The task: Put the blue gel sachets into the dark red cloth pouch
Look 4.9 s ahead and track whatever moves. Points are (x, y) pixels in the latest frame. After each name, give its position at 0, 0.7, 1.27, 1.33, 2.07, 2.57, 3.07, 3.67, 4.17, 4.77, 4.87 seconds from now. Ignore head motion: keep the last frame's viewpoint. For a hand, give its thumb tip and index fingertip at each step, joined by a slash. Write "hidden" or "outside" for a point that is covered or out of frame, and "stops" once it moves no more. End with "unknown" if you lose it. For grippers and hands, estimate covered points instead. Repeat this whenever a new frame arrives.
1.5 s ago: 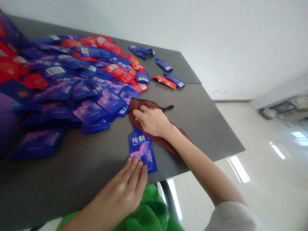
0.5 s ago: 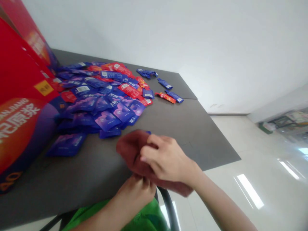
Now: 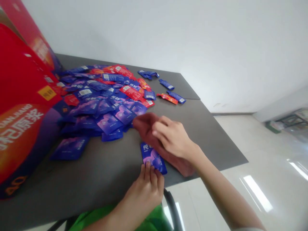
dark red cloth pouch: (163, 146) (156, 163) (181, 137) (179, 139) (168, 137) (175, 138) (180, 142) (187, 138) (179, 148) (181, 141) (181, 140)
blue gel sachet: (153, 157) (152, 140) (156, 157) (156, 157) (156, 153) (163, 147) hidden hidden hidden hidden hidden
blue gel sachet: (150, 95) (150, 95) (150, 95) (150, 95) (150, 95) (150, 95) (150, 95) (150, 95) (150, 95) (152, 111) (152, 115)
left hand: (154, 182)/(156, 175) (156, 176)/(159, 174) (136, 168)/(127, 156) (136, 172)/(133, 159) (150, 175)/(156, 167) (147, 151)/(150, 156) unknown
right hand: (151, 135)/(149, 135) (146, 151)/(140, 149) (175, 115)/(174, 115) (175, 116)/(173, 117) (159, 123)/(155, 121) (167, 118)/(165, 118) (176, 116)/(174, 118) (189, 114)/(184, 115) (173, 125)/(170, 126) (178, 121)/(173, 123) (179, 121)/(174, 122)

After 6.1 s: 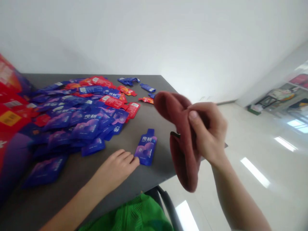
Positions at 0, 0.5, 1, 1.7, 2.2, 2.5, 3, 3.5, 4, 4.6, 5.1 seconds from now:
dark red cloth pouch: (183, 138) (162, 156) (157, 146) (151, 143) (155, 154) (146, 162) (149, 148) (154, 136) (157, 132) (150, 144) (154, 146)
blue gel sachet: (146, 148) (147, 156) (141, 154) (143, 155) (140, 155) (141, 155) (141, 156) (142, 148) (125, 152) (135, 154) (142, 158)
left hand: (131, 163)/(136, 162) (143, 163)/(146, 155) (132, 174)/(141, 165) (134, 179)/(143, 173) (140, 177)/(145, 170) (136, 179)/(143, 176) (136, 178)/(144, 173) (136, 164)/(139, 165) (103, 177)/(107, 160) (126, 174)/(133, 170) (134, 176)/(140, 173)
right hand: (192, 115)/(185, 115) (147, 139)/(147, 140) (139, 132)/(138, 130) (135, 129)/(133, 125) (139, 134)/(136, 134) (137, 142)/(136, 143) (133, 131)/(133, 130) (142, 118)/(142, 116) (155, 110)/(154, 108) (137, 128)/(135, 126) (138, 130)/(136, 129)

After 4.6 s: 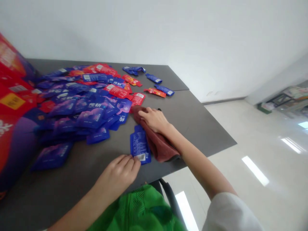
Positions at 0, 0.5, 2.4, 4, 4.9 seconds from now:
dark red cloth pouch: (155, 137) (159, 140) (163, 135) (198, 112) (177, 145)
blue gel sachet: (140, 146) (147, 150) hidden hidden hidden
blue gel sachet: (165, 90) (165, 90) (165, 90) hidden (139, 146)
left hand: (131, 165)/(138, 161) (138, 168)/(145, 165) (65, 141)/(62, 150) unknown
right hand: (142, 119)/(140, 117) (143, 122)/(141, 120) (166, 106)/(166, 108) (220, 105)/(219, 106) (185, 121)/(183, 117)

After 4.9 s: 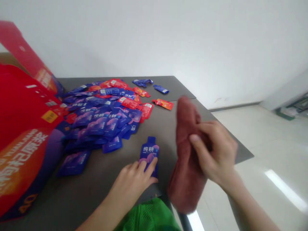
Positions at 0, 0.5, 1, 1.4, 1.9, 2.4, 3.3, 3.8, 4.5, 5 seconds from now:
dark red cloth pouch: (187, 157) (167, 155) (166, 167) (166, 190) (161, 194) (170, 137) (157, 155) (174, 155) (177, 157) (177, 152)
blue gel sachet: (149, 156) (149, 161) (145, 165) (145, 147) (145, 148) (143, 155) (141, 160) (119, 134) hidden hidden
left hand: (149, 179)/(153, 161) (144, 183)/(151, 166) (135, 186)/(146, 176) (138, 187)/(147, 180) (141, 188)/(146, 188) (138, 169)/(138, 168) (131, 178)/(142, 170) (107, 143)/(111, 148) (111, 103)/(107, 95) (118, 120)/(119, 112)
right hand: (193, 133)/(192, 130) (168, 130)/(167, 129) (145, 140)/(145, 139) (139, 161)/(138, 159) (141, 165)/(136, 164) (168, 113)/(167, 112) (141, 133)/(140, 133) (164, 126)/(164, 128) (173, 125)/(171, 128) (176, 123)/(175, 124)

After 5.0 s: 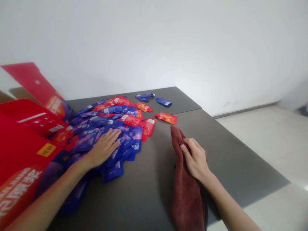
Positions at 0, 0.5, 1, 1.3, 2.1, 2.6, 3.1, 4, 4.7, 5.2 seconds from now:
dark red cloth pouch: (186, 183) (186, 165) (186, 159) (190, 171) outside outside outside (186, 210) (180, 210) (179, 210)
blue gel sachet: (113, 110) (119, 103) (127, 95) (147, 143) (133, 177) (133, 179) (148, 174) (157, 176) hidden hidden
right hand: (182, 144)/(180, 145) (187, 148)/(185, 146) (190, 148)/(188, 144) (200, 139)/(198, 138) (124, 218)/(117, 214) (137, 210)/(130, 208) (148, 201)/(145, 200) (169, 166)/(168, 165) (158, 169)/(155, 164) (154, 162)/(153, 160)

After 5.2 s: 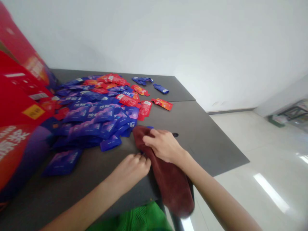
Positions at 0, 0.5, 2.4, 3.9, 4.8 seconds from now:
dark red cloth pouch: (167, 173) (173, 150) (179, 145) (165, 193) (165, 147)
blue gel sachet: hidden (93, 115) hidden (106, 120) (106, 120)
blue gel sachet: (122, 89) (122, 89) (142, 73) (154, 145) (156, 163)
left hand: (141, 162)/(146, 162) (95, 120)/(94, 126) (129, 73)/(126, 77) (140, 187)/(146, 186) (146, 183)/(155, 175)
right hand: (149, 136)/(147, 136) (172, 119)/(171, 122) (185, 116)/(183, 116) (146, 162)/(144, 162) (150, 127)/(149, 126)

